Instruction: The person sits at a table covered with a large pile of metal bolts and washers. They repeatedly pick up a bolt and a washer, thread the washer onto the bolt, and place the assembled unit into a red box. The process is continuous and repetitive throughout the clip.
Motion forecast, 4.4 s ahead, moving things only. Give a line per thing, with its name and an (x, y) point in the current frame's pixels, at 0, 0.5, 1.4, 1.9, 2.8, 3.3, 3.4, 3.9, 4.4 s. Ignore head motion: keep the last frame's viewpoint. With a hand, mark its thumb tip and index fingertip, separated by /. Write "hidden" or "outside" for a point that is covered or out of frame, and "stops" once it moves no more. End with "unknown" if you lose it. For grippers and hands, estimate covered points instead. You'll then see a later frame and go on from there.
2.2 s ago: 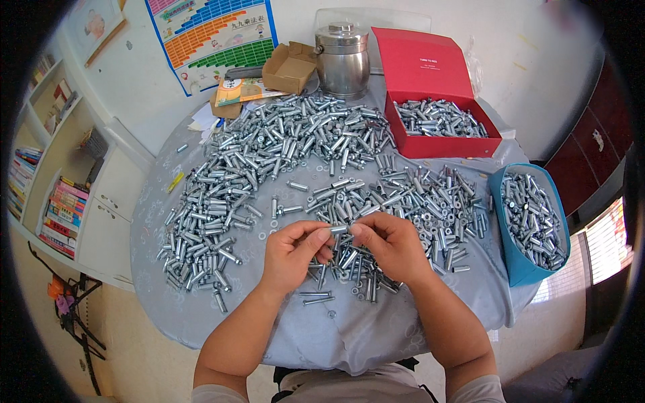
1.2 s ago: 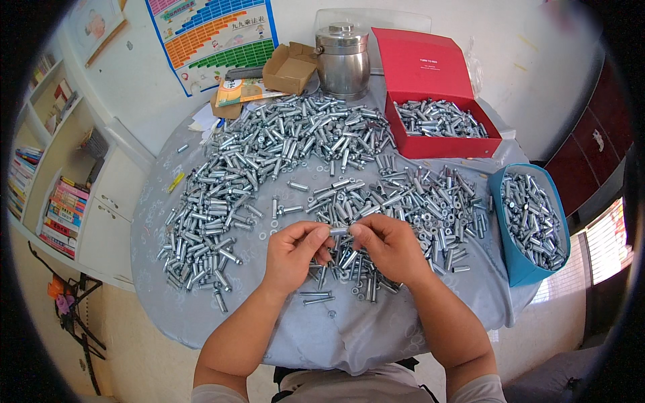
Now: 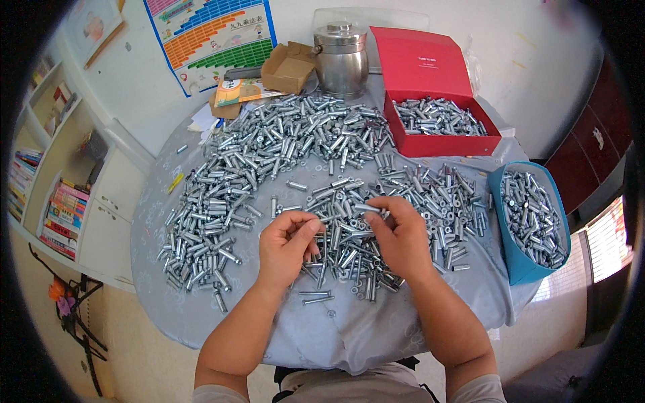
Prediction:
silver sleeve anchor bolt: (290, 209) (290, 209) (287, 208) (329, 231) (339, 231) stops
left hand: (316, 224)/(320, 222) (281, 217)/(278, 204) (287, 209)/(291, 196) (323, 234)/(322, 222) (324, 235)/(333, 223) (323, 233)/(332, 223) (323, 233)/(332, 223) (321, 231)/(331, 222) (320, 228)/(331, 224)
right hand: (371, 219)/(372, 206) (371, 216)/(373, 200) (371, 216)/(372, 202) (357, 228)/(357, 220) (354, 230)/(355, 222) (350, 238)/(350, 222) (350, 238)/(350, 221) (353, 234)/(351, 221) (356, 233)/(353, 219)

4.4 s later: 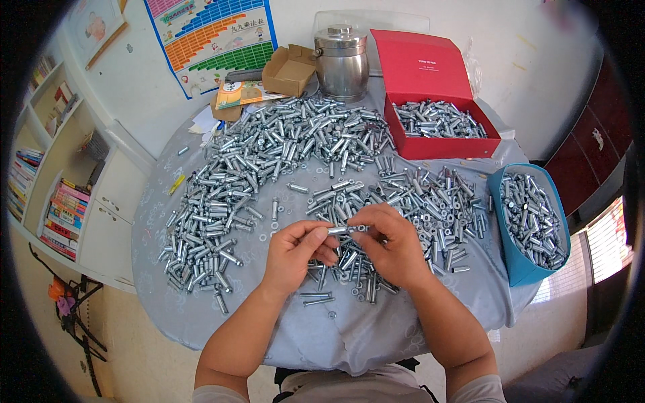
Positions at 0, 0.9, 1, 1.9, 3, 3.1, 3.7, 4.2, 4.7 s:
silver sleeve anchor bolt: (339, 231) (334, 226) (337, 224) (364, 209) hidden hidden hidden hidden hidden
left hand: (321, 230)/(331, 226) (318, 226)/(326, 223) (319, 227)/(326, 222) (308, 219)/(315, 215) (313, 234)/(315, 220) (318, 236)/(321, 222) (321, 237)/(324, 227) stops
right hand: (356, 235)/(353, 221) (360, 230)/(360, 213) (358, 232)/(357, 216) (372, 220)/(374, 206) (362, 224)/(360, 220) (356, 229)/(354, 227) (350, 236)/(351, 223) stops

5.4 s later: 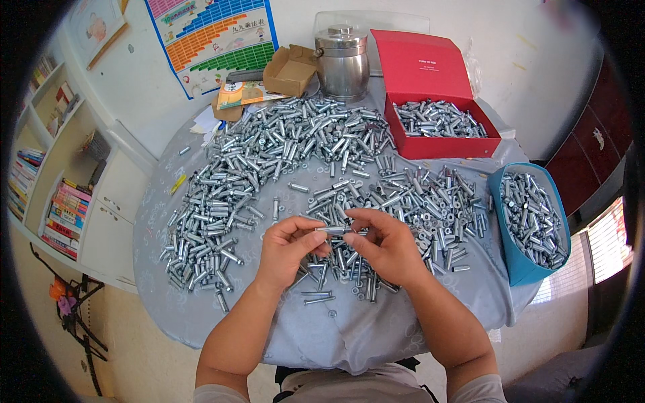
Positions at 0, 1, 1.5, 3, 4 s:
silver sleeve anchor bolt: (276, 209) (276, 209) (275, 208) (337, 235) (336, 232)
left hand: (319, 233)/(321, 225) (321, 232)/(327, 225) (270, 208)/(271, 203) (324, 237)/(327, 228) (321, 235)/(325, 228)
right hand: (350, 239)/(350, 221) (358, 233)/(359, 216) (370, 219)/(372, 205) (352, 237)/(352, 224) (353, 235)/(352, 219)

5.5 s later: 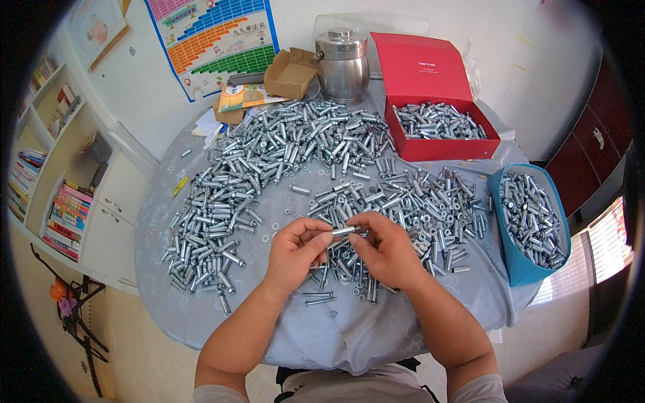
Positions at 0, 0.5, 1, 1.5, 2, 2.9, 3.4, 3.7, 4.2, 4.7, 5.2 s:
silver sleeve anchor bolt: (299, 189) (299, 189) (304, 189) (340, 227) (346, 227) (343, 232) (343, 234) (341, 233) (342, 233) (333, 229) (342, 228)
left hand: (326, 234)/(329, 230) (322, 235)/(324, 231) (297, 200)/(304, 190) (329, 229)/(329, 218) (321, 226)/(325, 219) (323, 235)/(329, 229) (322, 235)/(329, 230) (322, 235)/(330, 231) (322, 234)/(330, 231) (314, 227)/(321, 230) (328, 235)/(331, 226)
right hand: (352, 240)/(354, 229) (373, 223)/(372, 212) (370, 224)/(369, 215) (358, 227)/(355, 231) (351, 234)/(351, 219) (354, 234)/(353, 224) (357, 233)/(355, 225) (358, 232)/(355, 222) (357, 234)/(355, 226) (364, 232)/(361, 218) (356, 238)/(353, 215)

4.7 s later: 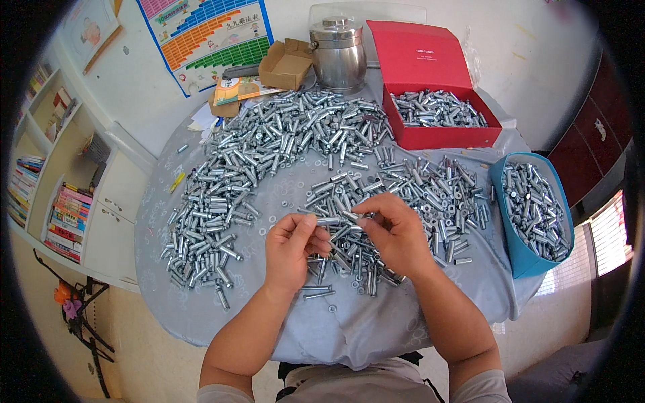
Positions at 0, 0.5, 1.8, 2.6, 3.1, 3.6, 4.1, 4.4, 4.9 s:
left hand: (310, 219)/(318, 222) (325, 227)/(328, 218) (253, 223)/(259, 211) (300, 208)/(305, 199) (297, 201)/(303, 199) (292, 212)/(300, 203) (293, 215)/(302, 208) stops
right hand: (362, 223)/(359, 209) (354, 230)/(350, 206) (363, 218)/(360, 210) (329, 207)/(326, 220) (326, 198)/(324, 201) (327, 199)/(324, 201) (329, 211)/(325, 205) stops

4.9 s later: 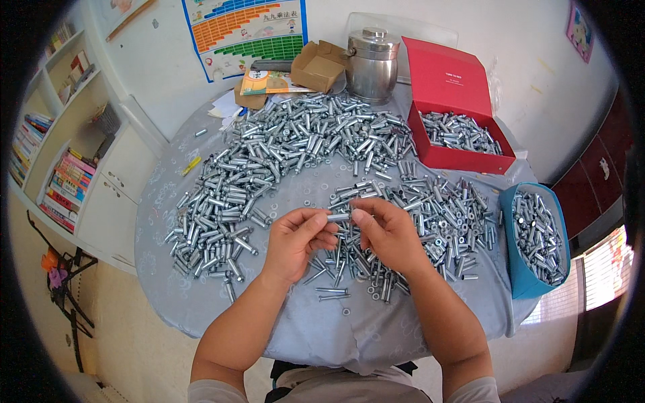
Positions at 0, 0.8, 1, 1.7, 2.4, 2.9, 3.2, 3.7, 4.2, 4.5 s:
silver sleeve anchor bolt: hidden hidden hidden hidden (272, 219) (295, 214) (344, 214) (342, 223) stops
left hand: (319, 215)/(328, 213) (311, 207)/(318, 228) (321, 211)/(327, 231) (302, 225)/(309, 214) (261, 230)/(261, 217) (296, 221)/(294, 212) (333, 224)/(334, 212) (325, 224)/(328, 222) stops
right hand: (356, 218)/(352, 211) (359, 221)/(356, 201) (352, 231)/(349, 210) (363, 219)/(362, 209) (363, 216)/(362, 207) (362, 212)/(363, 207) (360, 210)/(359, 221) (351, 226)/(351, 215) stops

